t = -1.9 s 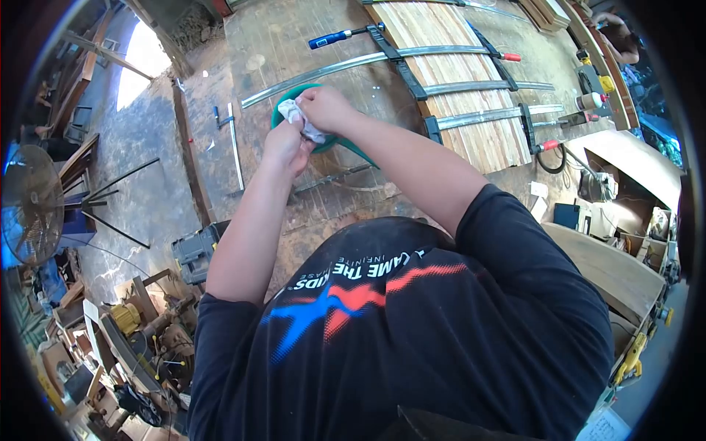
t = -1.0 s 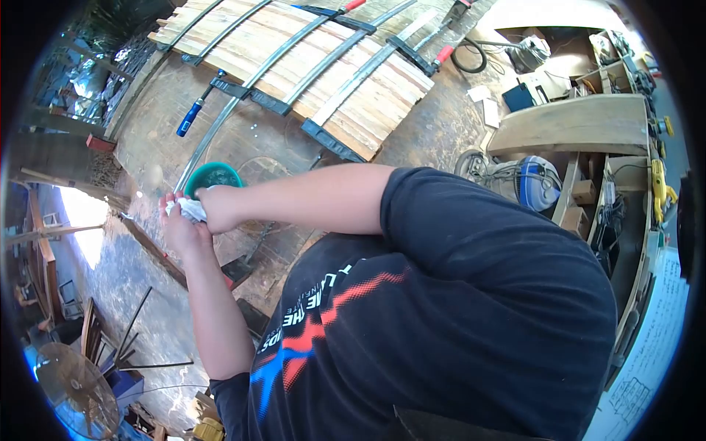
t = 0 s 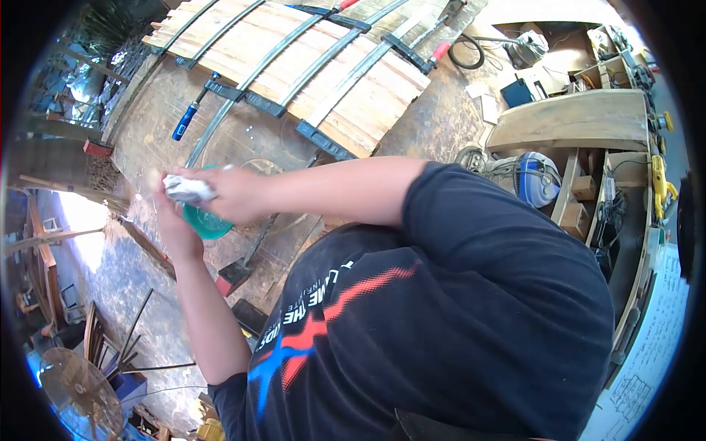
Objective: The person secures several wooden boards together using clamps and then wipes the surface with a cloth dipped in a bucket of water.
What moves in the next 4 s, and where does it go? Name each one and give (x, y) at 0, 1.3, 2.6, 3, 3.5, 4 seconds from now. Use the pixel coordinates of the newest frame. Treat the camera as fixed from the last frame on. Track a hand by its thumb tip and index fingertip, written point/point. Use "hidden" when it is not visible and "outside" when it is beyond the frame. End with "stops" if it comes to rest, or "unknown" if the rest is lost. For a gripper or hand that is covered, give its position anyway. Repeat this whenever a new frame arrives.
white cloth: (189, 189) (366, 59) (386, 67) (413, 89) (340, 119) (383, 72)
left hand: (159, 192)/(163, 177) (345, 193)/(327, 185) (259, 252)/(252, 236) (231, 284)/(225, 267) unknown
right hand: (208, 195)/(184, 170) (370, 63)/(368, 65) (399, 76)/(400, 73) (416, 92)/(418, 87) (349, 125)/(349, 122) (394, 81)/(390, 77)

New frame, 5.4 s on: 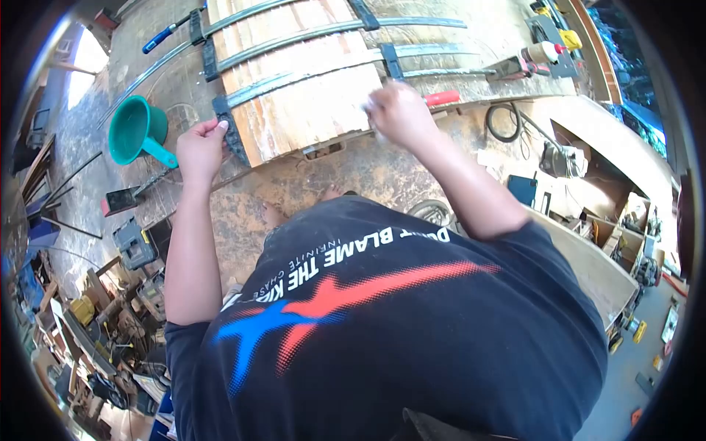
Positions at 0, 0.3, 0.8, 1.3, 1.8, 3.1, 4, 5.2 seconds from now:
white cloth: (373, 114) (373, 119) (368, 126) (357, 107) (349, 90) (305, 114) (133, 128) (114, 141)
left hand: (225, 123)/(220, 123) (224, 123)/(220, 124) (224, 124)/(220, 126) (224, 124)/(220, 127) (223, 125)/(219, 127) (96, 153)/(95, 143) (96, 157)/(93, 146) (92, 159)/(91, 149)
right hand: (370, 100)/(372, 100) (382, 113)/(379, 112) (372, 119)/(371, 114) (362, 110)/(359, 102) (359, 106)/(354, 100) (294, 112)/(313, 111) (141, 145)/(142, 137) (120, 146)/(126, 141)

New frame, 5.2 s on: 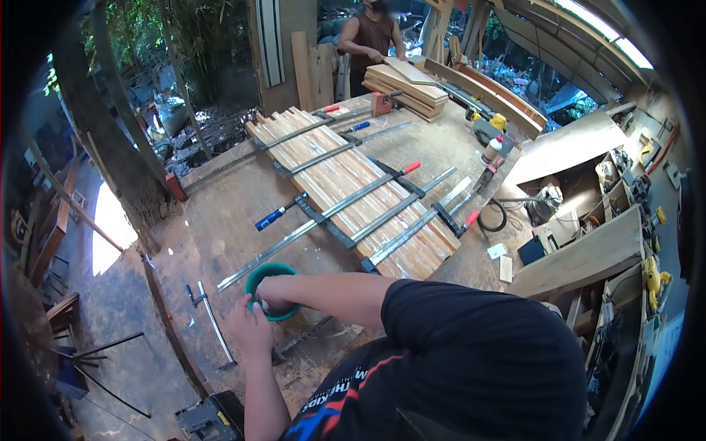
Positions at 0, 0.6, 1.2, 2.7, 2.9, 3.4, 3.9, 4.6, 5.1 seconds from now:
white cloth: (256, 300) (261, 296) (415, 286) (388, 271) (402, 286) (415, 298) (426, 276) (415, 244) (420, 251)
left hand: (255, 307)/(249, 298) (255, 302)/(248, 297) (375, 273)/(367, 263) stops
right hand: (267, 304)/(269, 301) (271, 306)/(268, 296) (416, 286)/(412, 279) (390, 276)/(393, 274) (400, 286)/(404, 286) (415, 295)/(414, 294) (421, 273)/(423, 271) (420, 246)/(420, 243) (423, 252)/(422, 249)

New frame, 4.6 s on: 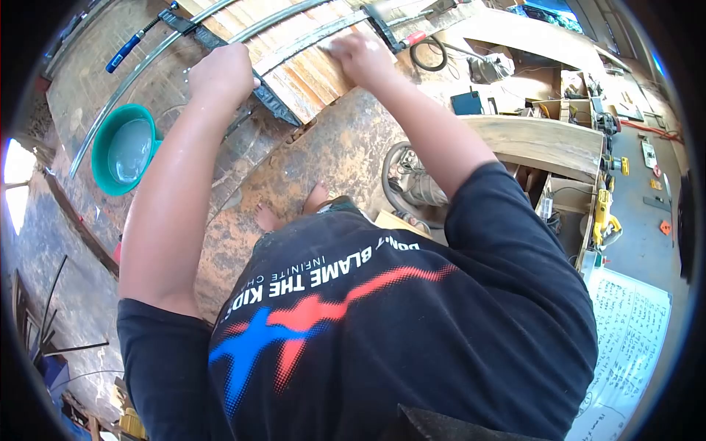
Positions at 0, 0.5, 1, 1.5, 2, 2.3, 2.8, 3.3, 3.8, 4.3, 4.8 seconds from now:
white cloth: (329, 47) (334, 58) (356, 73) (385, 70) (391, 67) (360, 34) (370, 41) (375, 73) (341, 105) (399, 73) (346, 102)
right hand: (335, 50)/(336, 47) (340, 59)/(338, 55) (359, 68)/(360, 70) (387, 62)/(386, 64) (393, 59)/(390, 61) (367, 41)/(363, 41) (374, 49)/(369, 44) (373, 77)/(372, 71) (345, 90)/(344, 86) (401, 80)/(409, 68) (347, 91)/(348, 85)

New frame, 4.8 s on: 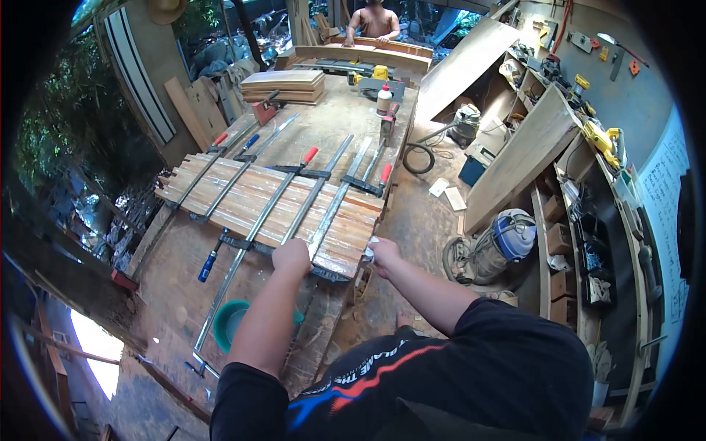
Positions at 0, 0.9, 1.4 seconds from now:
white cloth: (371, 249) (371, 245) (427, 164)
right hand: (367, 243)/(365, 238) (377, 244)/(369, 239) (441, 172)/(420, 156)

